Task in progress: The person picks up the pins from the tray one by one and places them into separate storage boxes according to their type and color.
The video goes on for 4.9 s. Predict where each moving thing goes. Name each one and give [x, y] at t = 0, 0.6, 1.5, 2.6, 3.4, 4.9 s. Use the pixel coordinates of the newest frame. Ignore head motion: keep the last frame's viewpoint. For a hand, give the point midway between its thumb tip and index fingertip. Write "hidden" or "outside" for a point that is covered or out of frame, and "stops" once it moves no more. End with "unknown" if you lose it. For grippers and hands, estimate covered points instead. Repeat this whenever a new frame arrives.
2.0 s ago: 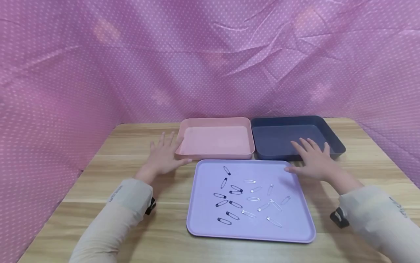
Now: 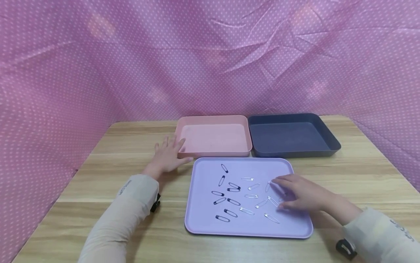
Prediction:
silver safety pin: [283, 197] [283, 197] [282, 198] [281, 189] [265, 173] [246, 153]
right hand: [271, 193] [276, 196] [280, 199] [276, 191] [263, 174] [245, 152]

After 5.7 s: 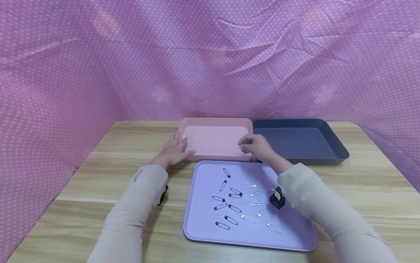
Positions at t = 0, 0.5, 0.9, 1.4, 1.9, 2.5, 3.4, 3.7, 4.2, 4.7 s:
silver safety pin: [237, 148] [231, 144] [225, 143] [222, 143] stops
right hand: [237, 145] [232, 143] [226, 143] [225, 143] [222, 145] [221, 146] [220, 144] [221, 143] [229, 143] [234, 151]

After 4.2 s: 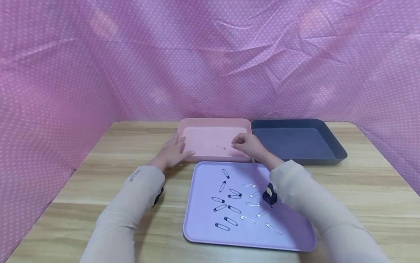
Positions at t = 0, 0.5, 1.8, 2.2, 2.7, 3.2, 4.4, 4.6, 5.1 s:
silver safety pin: hidden [270, 195] [270, 195] [270, 195] [270, 195] [271, 195] [269, 186] [266, 183] [251, 177]
right hand: [229, 144] [234, 152] [260, 176] [266, 180] [269, 189] [270, 191] [269, 186] [266, 183] [253, 177]

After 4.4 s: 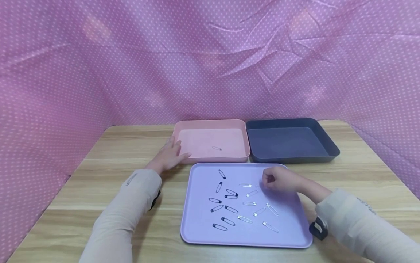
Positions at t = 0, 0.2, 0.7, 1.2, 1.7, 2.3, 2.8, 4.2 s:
silver safety pin: [264, 185] [261, 182] [246, 177] [238, 168] [233, 160] [226, 150] [221, 144] [215, 145]
right hand: [264, 185] [261, 182] [249, 177] [238, 168] [233, 161] [226, 149] [223, 145] [216, 145]

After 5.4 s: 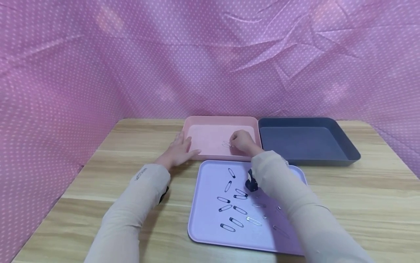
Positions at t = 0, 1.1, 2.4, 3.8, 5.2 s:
silver safety pin: [256, 186] [256, 186] [256, 186] [256, 186] [250, 170]
right hand: [228, 143] [233, 143] [244, 164] [256, 186] [249, 171]

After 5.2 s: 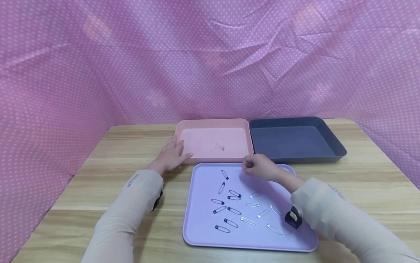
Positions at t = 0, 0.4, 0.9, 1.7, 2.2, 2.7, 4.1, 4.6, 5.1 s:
silver safety pin: [241, 170] [236, 163] [229, 151] [224, 143] [221, 145] stops
right hand: [241, 171] [235, 163] [229, 152] [225, 143] [223, 144] [222, 144] [226, 144] [229, 149] [236, 156]

